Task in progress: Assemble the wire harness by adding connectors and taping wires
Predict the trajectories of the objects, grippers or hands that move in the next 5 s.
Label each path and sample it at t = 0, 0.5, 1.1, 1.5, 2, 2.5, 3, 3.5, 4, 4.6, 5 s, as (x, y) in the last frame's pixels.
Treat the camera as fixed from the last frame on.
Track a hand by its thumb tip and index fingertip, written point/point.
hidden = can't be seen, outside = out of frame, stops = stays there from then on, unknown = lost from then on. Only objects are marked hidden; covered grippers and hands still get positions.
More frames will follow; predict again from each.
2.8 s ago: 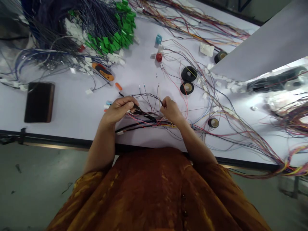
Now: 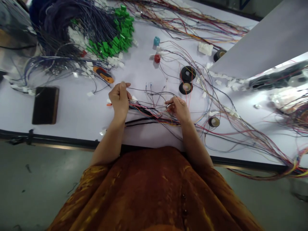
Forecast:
multicolored wire harness with connectors: (154, 114) (154, 115) (152, 115) (146, 112) (145, 110) (144, 110) (145, 111) (144, 111) (147, 113) (153, 116) (153, 117)
small black connector with thin wires: hidden hidden hidden hidden (129, 94) (131, 94) (134, 95) (133, 94) (118, 95) stops
left hand: (123, 80)/(131, 88) (121, 83)/(130, 90) (122, 84)/(131, 90) (123, 84)/(131, 87) (128, 90)/(127, 88) (129, 92)/(126, 88) (132, 94)/(130, 91) (131, 93)/(130, 91) (126, 89)/(126, 92) (123, 87)/(123, 92) unknown
right hand: (172, 95)/(170, 103) (163, 101)/(171, 109) (188, 90)/(191, 85) (133, 93)/(134, 93) (139, 97)/(140, 101) (140, 98)/(141, 103) (140, 98)/(141, 103) (140, 99)/(141, 102) (145, 96)/(144, 99) (172, 122)/(169, 122) (207, 119)/(190, 127)

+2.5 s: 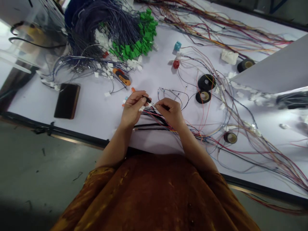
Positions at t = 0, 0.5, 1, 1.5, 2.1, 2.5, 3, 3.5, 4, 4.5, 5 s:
multicolored wire harness with connectors: (159, 118) (159, 119) (159, 119) (161, 121) (165, 123) (165, 124) (163, 124) (155, 123) (155, 122) (157, 120) (159, 121)
small black connector with thin wires: (148, 100) (151, 102) (150, 101) (135, 100) (134, 98) (133, 99) (132, 99) (132, 100) (132, 101) (146, 91) (146, 91)
left hand: (147, 99)/(144, 93) (149, 101)/(147, 97) (149, 100)/(147, 97) (144, 95)/(143, 97) (139, 91)/(139, 96) unknown
right hand: (156, 106)/(156, 110) (156, 105)/(157, 110) (156, 106)/(157, 109) (163, 104)/(161, 107) (185, 133)/(181, 131) (226, 136)/(204, 141) (219, 126)/(213, 129) (141, 113)/(141, 107) (153, 117)/(152, 118) (160, 112)/(157, 113) (156, 97)/(154, 98)

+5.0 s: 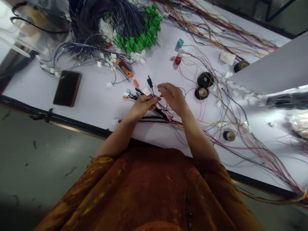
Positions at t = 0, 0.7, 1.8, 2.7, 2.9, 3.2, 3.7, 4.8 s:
small black connector with thin wires: (150, 81) (150, 83) (153, 82) (151, 80) (148, 79) (146, 83) (147, 83) (139, 87)
left hand: (161, 98)/(159, 102) (160, 99)/(161, 103) (157, 96)/(159, 97) (160, 97)/(159, 99) (159, 96)/(156, 100) (159, 99)/(158, 98) (160, 99)/(157, 99) (153, 103)/(151, 104)
right hand: (158, 88)/(156, 89) (144, 74)/(145, 82) (157, 101)/(160, 109) (158, 103)/(160, 110) (158, 102)/(159, 108) (159, 103)/(160, 110) (158, 104)/(159, 111) (205, 86)/(202, 82)

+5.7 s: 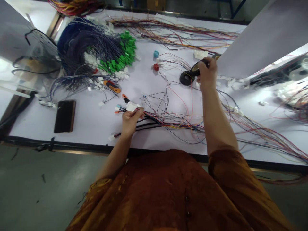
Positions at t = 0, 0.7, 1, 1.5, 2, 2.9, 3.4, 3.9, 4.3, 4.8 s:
multicolored wire harness with connectors: (152, 118) (150, 121) (150, 120) (150, 120) (152, 119) (152, 119) (148, 119) (154, 121) (155, 120) (159, 121)
black tape roll with tan core: (200, 67) (153, 107) (155, 109) (156, 108) (159, 104) (150, 111) (155, 122) (161, 108) (169, 113) (154, 108)
small black connector with thin wires: (127, 100) (128, 103) (130, 101) (129, 102) (126, 99) (128, 97) (127, 98) (124, 102) (134, 89) (158, 98)
left hand: (142, 109)/(142, 111) (146, 111)/(146, 110) (146, 110)/(146, 110) (147, 111)/(146, 111) (142, 109)/(141, 109) (146, 109)/(146, 109) (144, 106)/(145, 109) (144, 113)/(145, 113) (155, 106)/(152, 109) (158, 119)/(160, 117)
right hand: (192, 70)/(194, 63) (151, 103)/(160, 96) (152, 108)/(159, 101) (154, 104)/(159, 99) (158, 96)/(160, 96) (152, 116)/(151, 113) (156, 125)/(154, 114) (159, 104)/(158, 101) (167, 109)/(167, 105) (161, 112)/(160, 111)

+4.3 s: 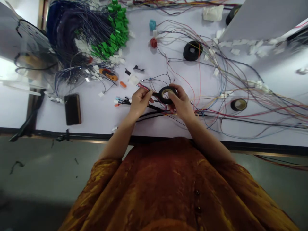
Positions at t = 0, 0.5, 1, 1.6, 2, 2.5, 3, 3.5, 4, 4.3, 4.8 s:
multicolored wire harness with connectors: (156, 106) (160, 106) (157, 108) (154, 103) (157, 106) (160, 111) (157, 109) (157, 108) (160, 109) (159, 110) (153, 110)
black tape roll with tan core: (168, 95) (151, 92) (168, 96) (159, 108) (153, 106) (152, 95) (169, 99) (166, 104) (163, 106) (168, 101) (177, 93)
small black connector with thin wires: (128, 73) (155, 80) (125, 80) (125, 72) (144, 60) (135, 71) (127, 80) (126, 83) (133, 83) (126, 89) (120, 81)
left hand: (154, 90)/(152, 94) (158, 104)/(160, 103) (153, 99)/(153, 98) (156, 94)/(154, 98) (160, 95)/(156, 99) (158, 111)/(160, 111) (156, 101)/(154, 101) (157, 104)/(156, 101) (160, 105)/(159, 107) (160, 105)/(159, 108) (156, 104)/(154, 105)
right hand: (167, 92)/(168, 87) (161, 96)/(161, 95) (168, 93)/(169, 90) (158, 114)/(160, 101) (149, 117)/(152, 103) (153, 92)/(154, 92) (168, 98)/(167, 92) (164, 108)/(161, 102) (164, 106)/(162, 103) (163, 105)/(161, 105) (158, 105)/(158, 109)

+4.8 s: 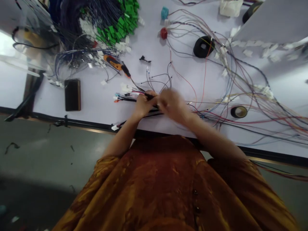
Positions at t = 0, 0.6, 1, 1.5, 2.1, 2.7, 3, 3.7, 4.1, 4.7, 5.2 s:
black tape roll with tan core: (183, 90) (197, 79) (197, 79) (197, 79) (197, 79) (197, 79) (197, 79) (197, 79) (197, 79) (196, 78) (198, 62)
small black connector with thin wires: (126, 70) (124, 78) (128, 76) (126, 79) (127, 74) (126, 77) (127, 80) (131, 85) (126, 92) (128, 89) (128, 89)
left hand: (160, 99)/(158, 100) (158, 96)/(159, 99) (159, 91)/(158, 95) (156, 92)/(156, 96) (156, 93)/(156, 95) (156, 94)/(155, 97) (150, 95)/(149, 100) (149, 103)/(152, 103) (143, 94)/(145, 94) (154, 90)/(151, 95) (141, 82)/(146, 91)
right hand: (163, 100)/(162, 104) (164, 107)/(164, 105) (166, 106)/(164, 108) (160, 100)/(161, 99) (158, 103)/(157, 106) (157, 100)/(156, 100) (158, 101)/(158, 102) (160, 105)/(158, 106) (160, 105)/(158, 106) (189, 88)/(185, 84) (169, 87)/(170, 88)

